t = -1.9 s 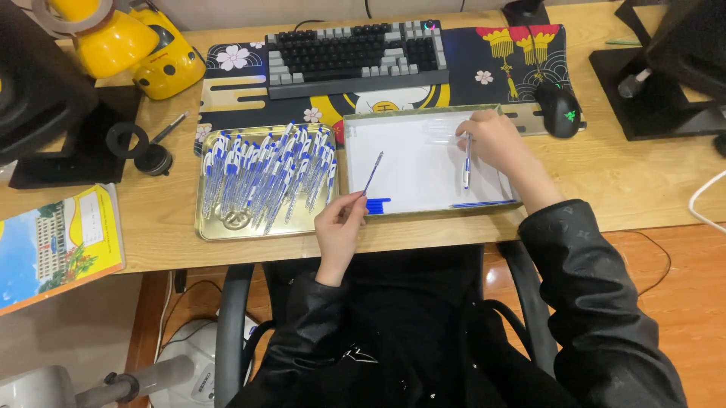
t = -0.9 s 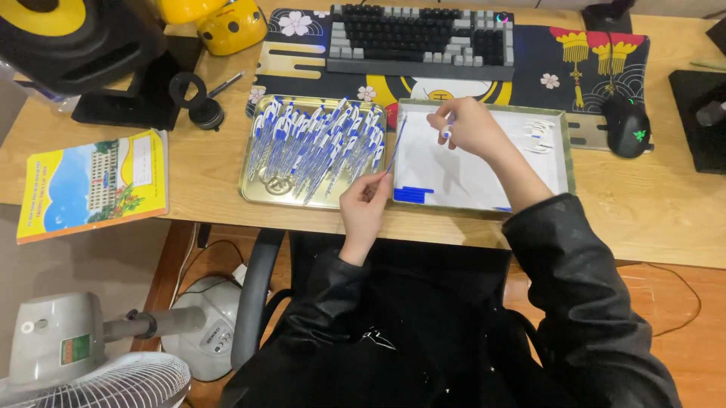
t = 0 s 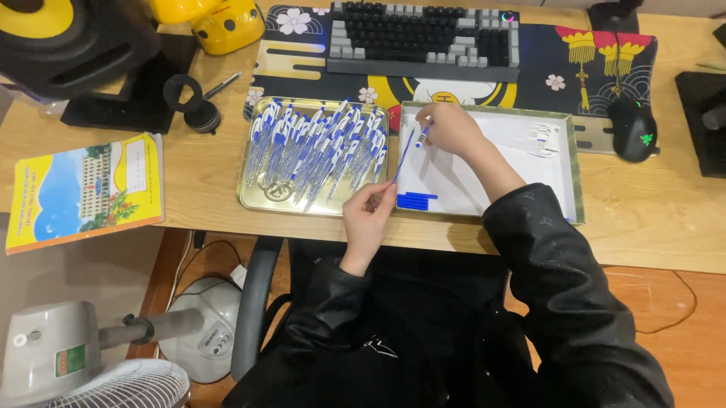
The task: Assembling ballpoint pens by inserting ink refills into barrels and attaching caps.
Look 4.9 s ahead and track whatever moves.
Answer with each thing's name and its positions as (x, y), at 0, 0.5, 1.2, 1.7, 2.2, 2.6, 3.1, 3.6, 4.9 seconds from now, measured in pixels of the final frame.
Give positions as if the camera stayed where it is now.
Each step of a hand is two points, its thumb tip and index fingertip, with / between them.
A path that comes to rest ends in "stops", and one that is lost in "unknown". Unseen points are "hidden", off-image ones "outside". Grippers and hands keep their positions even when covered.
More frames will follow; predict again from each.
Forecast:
blue and white ballpoint pen: (424, 133) (477, 236) (558, 231) (557, 226) (569, 230) (536, 259) (521, 282) (555, 265) (522, 267)
thin blue ink refill: (403, 158) (453, 180) (522, 215) (525, 211) (525, 213) hidden hidden hidden hidden
clear ballpoint pen with white clip: hidden hidden hidden hidden (349, 159) (446, 207) (473, 240) (457, 202) (455, 212)
left hand: (397, 188)/(395, 182) (420, 203)/(420, 189) (364, 175)/(361, 162) (357, 172)/(356, 168) (352, 174)/(351, 159) (431, 217)/(441, 196) (471, 249)/(481, 229) (436, 195)/(431, 179) (461, 214)/(452, 203)
right hand: (423, 126)/(418, 122) (440, 189)/(437, 177) (531, 213)/(522, 204) (530, 209)/(524, 195) (533, 202)/(528, 188) (487, 225)/(478, 208) (471, 246)/(466, 232) (509, 222)/(512, 203) (494, 222)/(479, 215)

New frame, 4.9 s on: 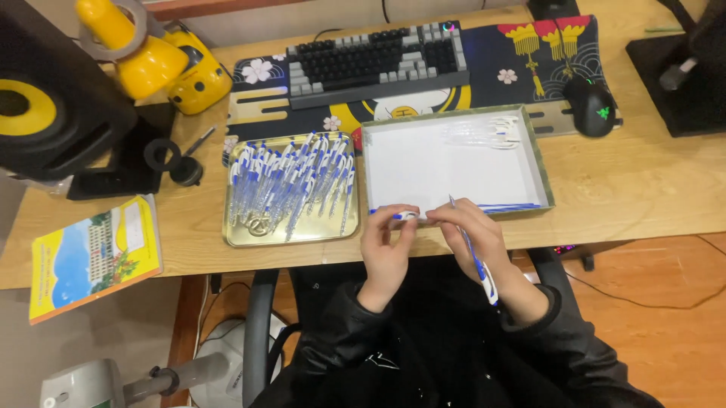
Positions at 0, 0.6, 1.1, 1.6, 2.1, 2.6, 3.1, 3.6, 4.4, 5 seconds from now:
blue and white ballpoint pen: (475, 258) (488, 247) (439, 206) (410, 215) (460, 250) (485, 216) (511, 136) (494, 146) (406, 142) (383, 147)
clear ballpoint pen with white clip: (406, 216) (416, 230) (373, 207) (338, 206) (408, 214) (448, 173) (477, 87) (487, 120) hidden hidden
blue plastic pen plunger: hidden (442, 216) (422, 175) (385, 196) (391, 201) (396, 205) stops
thin blue ink refill: hidden hidden hidden hidden hidden (423, 213) (417, 202) (411, 206) (393, 189) (394, 194)
left hand: (415, 218)/(402, 209) (428, 230)/(427, 214) (378, 211)/(382, 199) (340, 208)/(341, 189) (379, 203)/(384, 193) (421, 224)/(427, 218) (406, 226)/(415, 222) (404, 227)/(412, 224) (386, 223)/(394, 219) (384, 224)/(393, 222)
right hand: (442, 220)/(427, 216) (446, 211)/(443, 211) (416, 181)/(413, 175) (382, 199)/(377, 193) (410, 230)/(408, 211) (439, 173)/(440, 168) (478, 105)/(482, 94) (493, 116)/(485, 111) (407, 144)/(405, 136) (389, 151)/(379, 138)

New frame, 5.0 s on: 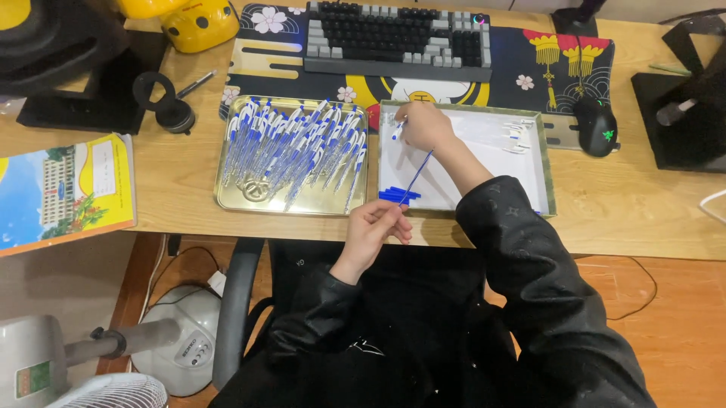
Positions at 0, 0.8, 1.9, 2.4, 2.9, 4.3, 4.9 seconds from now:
blue and white ballpoint pen: (399, 129) (434, 135) (503, 211) (501, 209) (520, 210) (523, 232) (522, 238)
thin blue ink refill: (415, 179) (404, 169) (491, 199) (487, 202) hidden hidden hidden
clear ballpoint pen with white clip: hidden hidden hidden (333, 146) (355, 147) (457, 178) (464, 188)
left hand: (400, 208)/(407, 207) (394, 203)/(401, 204) (342, 168)/(337, 154) (343, 167)/(340, 164) (345, 172)/(345, 163) (449, 178)/(447, 164) (463, 188)/(460, 175)
right hand: (406, 135)/(396, 118) (399, 118)/(379, 117) (481, 194)/(477, 190) (480, 192)/(476, 186) (490, 187)/(479, 179) (473, 199)/(475, 191) (477, 199)/(477, 191)

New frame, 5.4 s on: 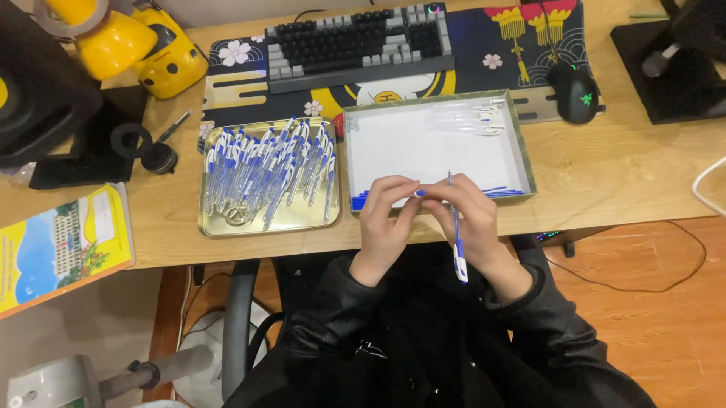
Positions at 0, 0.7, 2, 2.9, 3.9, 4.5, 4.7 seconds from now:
blue and white ballpoint pen: (457, 236) (412, 208) (461, 197) (477, 135) (384, 125) (373, 138) (376, 143)
clear ballpoint pen with white clip: (408, 195) (353, 177) (432, 138) (469, 112) hidden hidden hidden
blue plastic pen plunger: (421, 193) (391, 178) hidden hidden hidden hidden hidden
thin blue ink refill: hidden hidden (409, 181) (376, 147) (343, 157) (345, 154) (336, 154)
left hand: (419, 195)/(418, 184) (354, 181)/(359, 165) (402, 188)/(410, 180) (362, 181)/(368, 175) (331, 189)/(336, 188) stops
right hand: (424, 197)/(422, 187) (393, 182)/(387, 178) (422, 143)/(422, 137) (465, 120)/(466, 114) (387, 128)/(388, 127) (358, 132)/(353, 125) (349, 132)/(342, 121)

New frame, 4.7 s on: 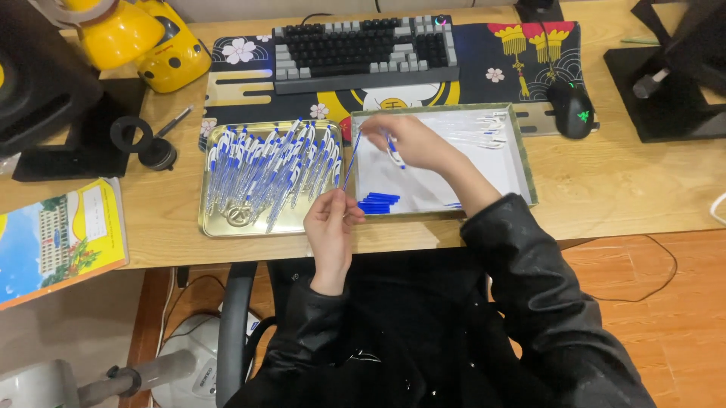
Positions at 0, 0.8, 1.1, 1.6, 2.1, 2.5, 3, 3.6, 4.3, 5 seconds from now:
blue and white ballpoint pen: (392, 151) (496, 209) (506, 204) (499, 203) (516, 194) (515, 220) (489, 238) (503, 234) (503, 205) (512, 211)
thin blue ink refill: (352, 160) (473, 200) (472, 206) hidden hidden hidden hidden hidden hidden hidden
clear ballpoint pen with white clip: hidden hidden hidden (300, 168) (314, 159) (439, 203) (430, 213) (451, 299) (424, 278) (404, 262)
left hand: (341, 192)/(346, 193) (315, 180)/(310, 172) (318, 183)/(311, 180) (322, 187)/(310, 184) (306, 187)/(306, 180) (405, 221)/(408, 212) (437, 218)/(443, 199) (449, 286)/(442, 290) (475, 279)/(465, 280) (412, 264)/(406, 267)
right hand: (367, 138)/(359, 128) (480, 199)/(474, 193) (480, 195)/(476, 193) (474, 196)/(470, 188) (481, 169)/(470, 159) (472, 189)/(462, 186) (447, 208)/(432, 202) (459, 209)/(428, 198) (461, 185)/(440, 178) (473, 185)/(474, 166)

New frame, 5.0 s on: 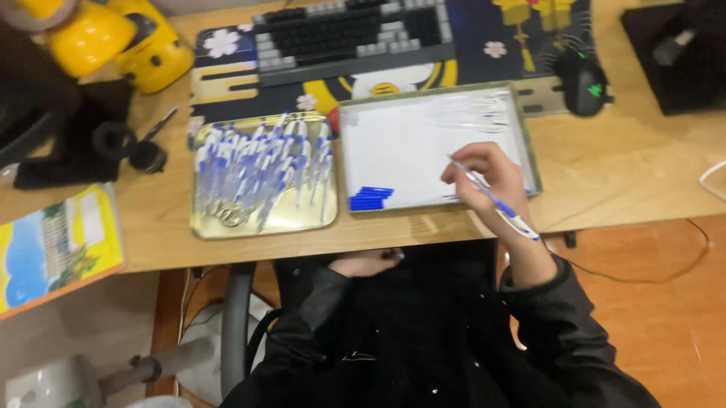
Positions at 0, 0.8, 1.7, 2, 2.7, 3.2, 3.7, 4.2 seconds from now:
blue and white ballpoint pen: (496, 201) (481, 218) (450, 252) (456, 251) (449, 221) (387, 214) (422, 224) (446, 225)
clear ballpoint pen with white clip: (396, 254) (396, 188) (393, 206) (390, 207) (333, 201) (308, 200) (359, 175) (392, 172)
blue plastic pen plunger: hidden hidden (399, 206) (408, 204) (386, 187) (349, 196) (350, 188) (350, 188)
left hand: (403, 256)/(399, 259) (381, 186)/(390, 171) (403, 206)/(399, 189) (405, 206)/(403, 193) (354, 201)/(351, 195) (319, 192)/(316, 187) (334, 209)/(325, 201) (394, 208)/(386, 188)
right hand: (453, 175)/(452, 154) (419, 200)/(419, 193) (410, 211)/(403, 202) (411, 201)/(409, 200) (401, 185)/(403, 180) (358, 194)/(354, 190) (372, 209)/(352, 205) (385, 192)/(381, 180)

